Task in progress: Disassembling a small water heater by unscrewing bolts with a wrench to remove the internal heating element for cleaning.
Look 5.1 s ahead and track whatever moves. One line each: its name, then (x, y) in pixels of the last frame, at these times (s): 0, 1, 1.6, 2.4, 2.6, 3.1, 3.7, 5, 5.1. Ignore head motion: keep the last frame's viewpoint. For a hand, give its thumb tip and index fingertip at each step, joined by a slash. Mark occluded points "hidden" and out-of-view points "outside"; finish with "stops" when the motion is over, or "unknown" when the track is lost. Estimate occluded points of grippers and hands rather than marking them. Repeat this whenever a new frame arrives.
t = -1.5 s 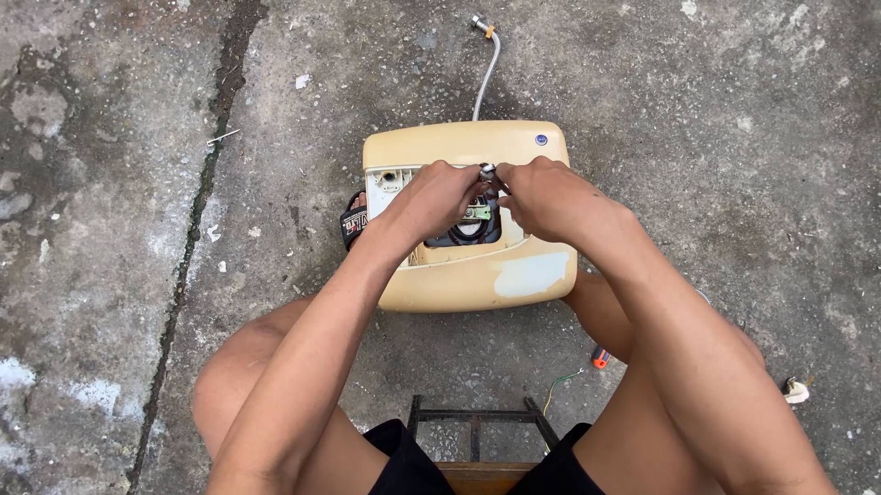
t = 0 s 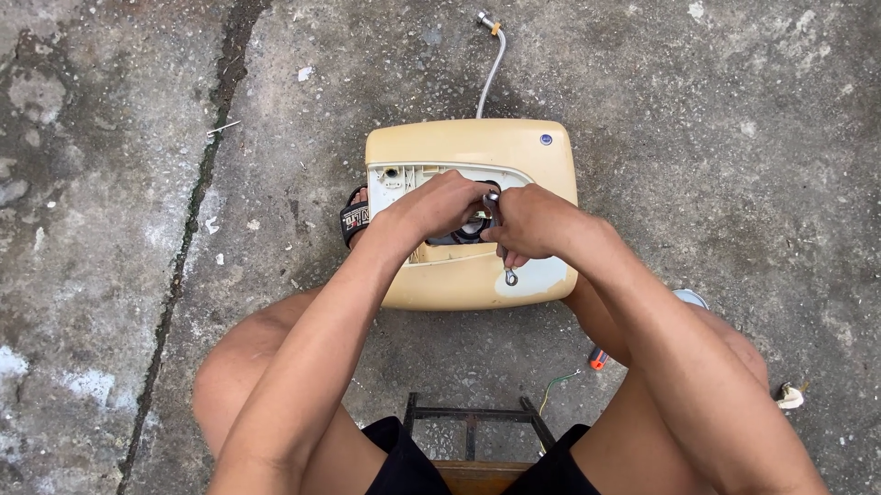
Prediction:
metal ring wrench: (502, 239) (508, 216) (508, 226) (502, 194) (505, 189) (514, 228) (511, 167) (522, 218) (520, 220)
left hand: (486, 204)/(487, 215) (490, 188)/(481, 195) (490, 197)/(484, 205) (497, 199)/(493, 202) (491, 196)/(486, 200) (493, 197)/(489, 203) (500, 197)/(496, 199) (486, 196)/(485, 202) (485, 198)/(484, 203)
right hand: (490, 243)/(501, 263) (503, 206)/(507, 184) (502, 213)/(511, 199) (513, 202)/(511, 190) (513, 194)/(508, 187) (500, 207)/(508, 196) (521, 180)/(508, 191) (503, 202)/(508, 186) (501, 206)/(507, 188)

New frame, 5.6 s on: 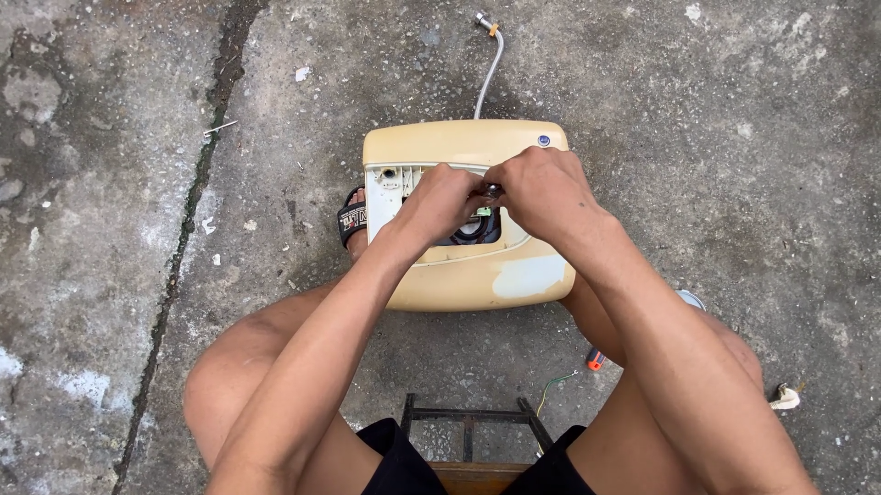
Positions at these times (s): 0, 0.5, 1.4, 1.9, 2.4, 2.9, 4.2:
metal ring wrench: (500, 190) (518, 213) (518, 213) (513, 227) (503, 185) (512, 226) (515, 223)

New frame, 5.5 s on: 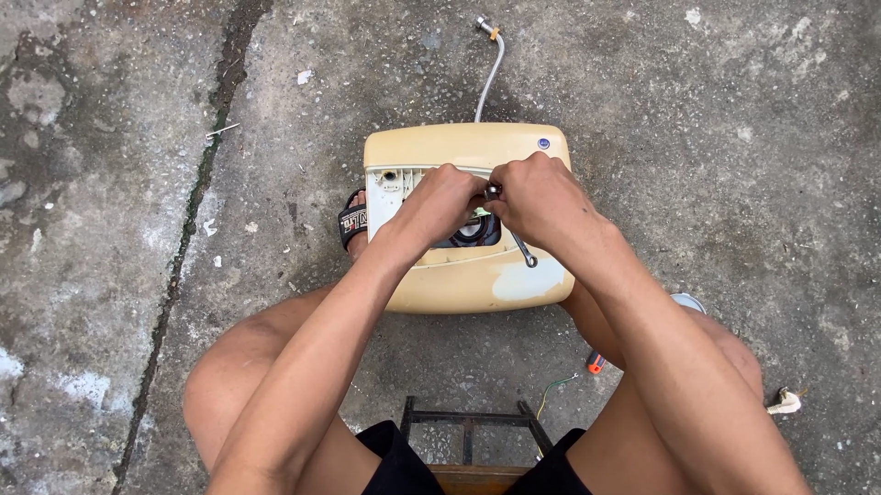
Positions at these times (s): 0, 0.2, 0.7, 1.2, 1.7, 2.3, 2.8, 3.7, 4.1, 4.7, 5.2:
metal ring wrench: (512, 227) (514, 228) (513, 231) (502, 186) (513, 227) (498, 190) (501, 188) (500, 239) (501, 195) (498, 183) (516, 224)
right hand: (500, 206)/(502, 194) (502, 206)/(504, 197) (501, 208)/(502, 200) (516, 191)/(504, 188) (500, 202)/(503, 196) (510, 198)/(504, 192) (519, 191)/(504, 190) (502, 207)/(507, 205) (519, 194)/(503, 194) (508, 191)/(501, 190) (502, 205)/(503, 199)

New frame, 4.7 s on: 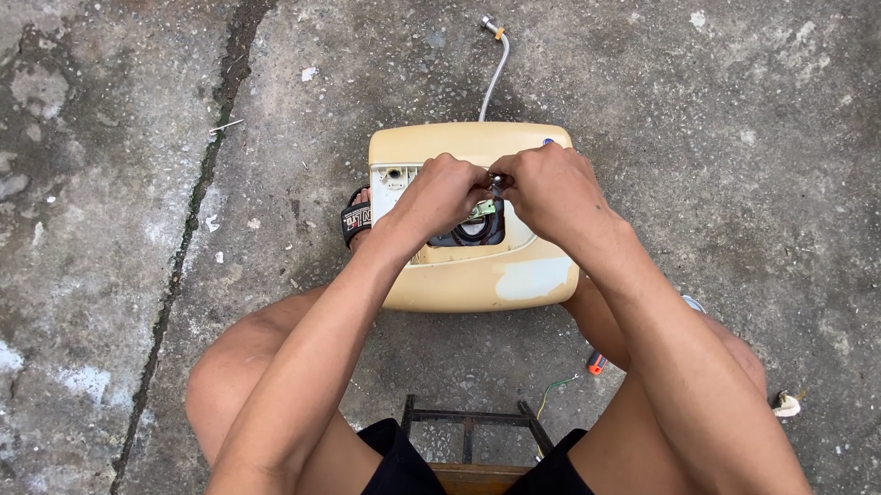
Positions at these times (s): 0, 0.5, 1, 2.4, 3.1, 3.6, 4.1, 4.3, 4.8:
metal ring wrench: (502, 182) (520, 223) (501, 181) (513, 225) (502, 194) (497, 191) (498, 169) (515, 221) (513, 225)
right hand: (513, 189)/(506, 188) (506, 204)/(507, 198) (515, 188)/(504, 181) (505, 199)/(505, 189) (518, 197)/(506, 194) (513, 195)/(490, 193) (500, 185)/(491, 163) (502, 199)/(499, 181) (502, 201)/(503, 182)

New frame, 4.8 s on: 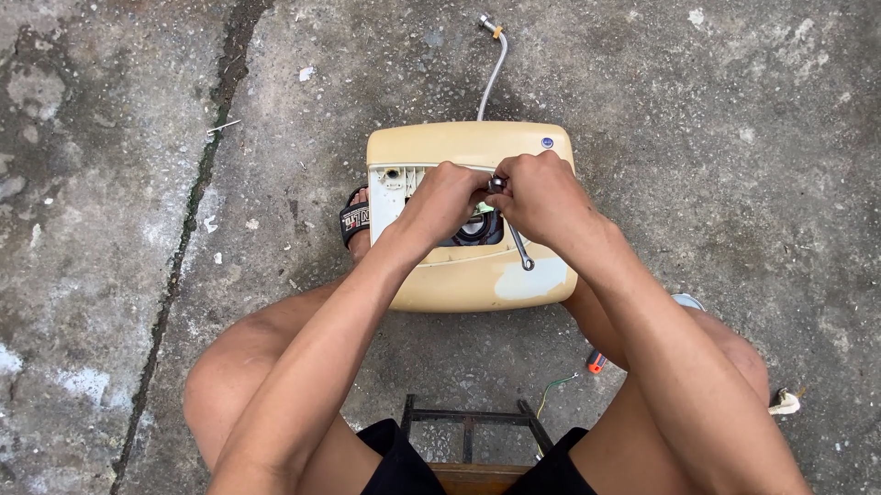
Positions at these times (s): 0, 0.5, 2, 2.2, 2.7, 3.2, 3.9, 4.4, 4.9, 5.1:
metal ring wrench: (512, 226) (512, 230) (515, 229) (501, 187) (521, 211) (519, 222) (517, 221) (518, 223) (502, 189) (499, 186)
right hand: (501, 201)/(502, 182) (501, 199)/(502, 183) (502, 198)/(501, 183) (504, 201)/(500, 186) (501, 188)/(497, 172) (503, 198)/(502, 184) (498, 194)/(490, 177) (503, 196)/(507, 183) (521, 188)/(507, 185) (512, 189)/(503, 184)

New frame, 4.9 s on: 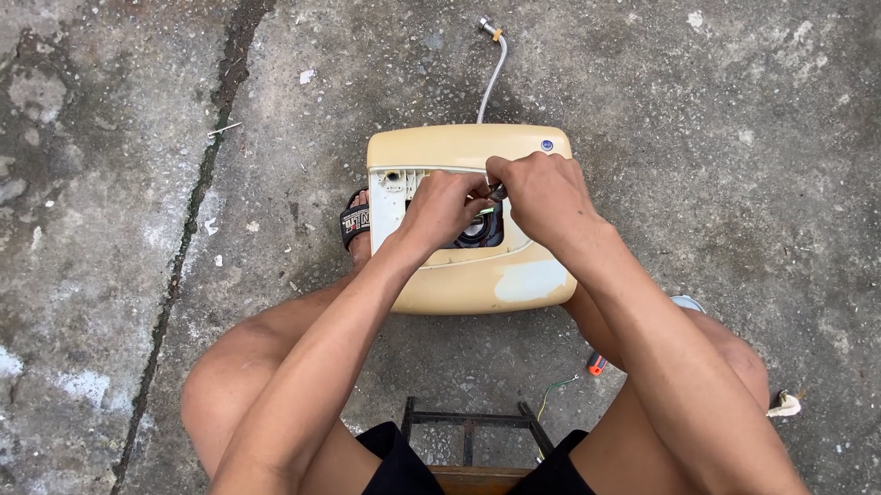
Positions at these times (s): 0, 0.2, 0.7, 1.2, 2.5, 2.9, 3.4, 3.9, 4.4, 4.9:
metal ring wrench: (501, 191) (499, 189) (520, 213) (524, 223) (502, 188) (500, 180) (524, 210) (522, 228) (502, 183) (521, 218)
right hand: (521, 190)/(506, 188) (511, 191)/(502, 187) (505, 195)/(502, 181) (508, 201)/(509, 186) (508, 202)/(507, 189) (515, 181)/(501, 181) (507, 193)/(506, 180) (506, 207)/(509, 192) (514, 190)/(503, 184) (505, 197)/(503, 181)

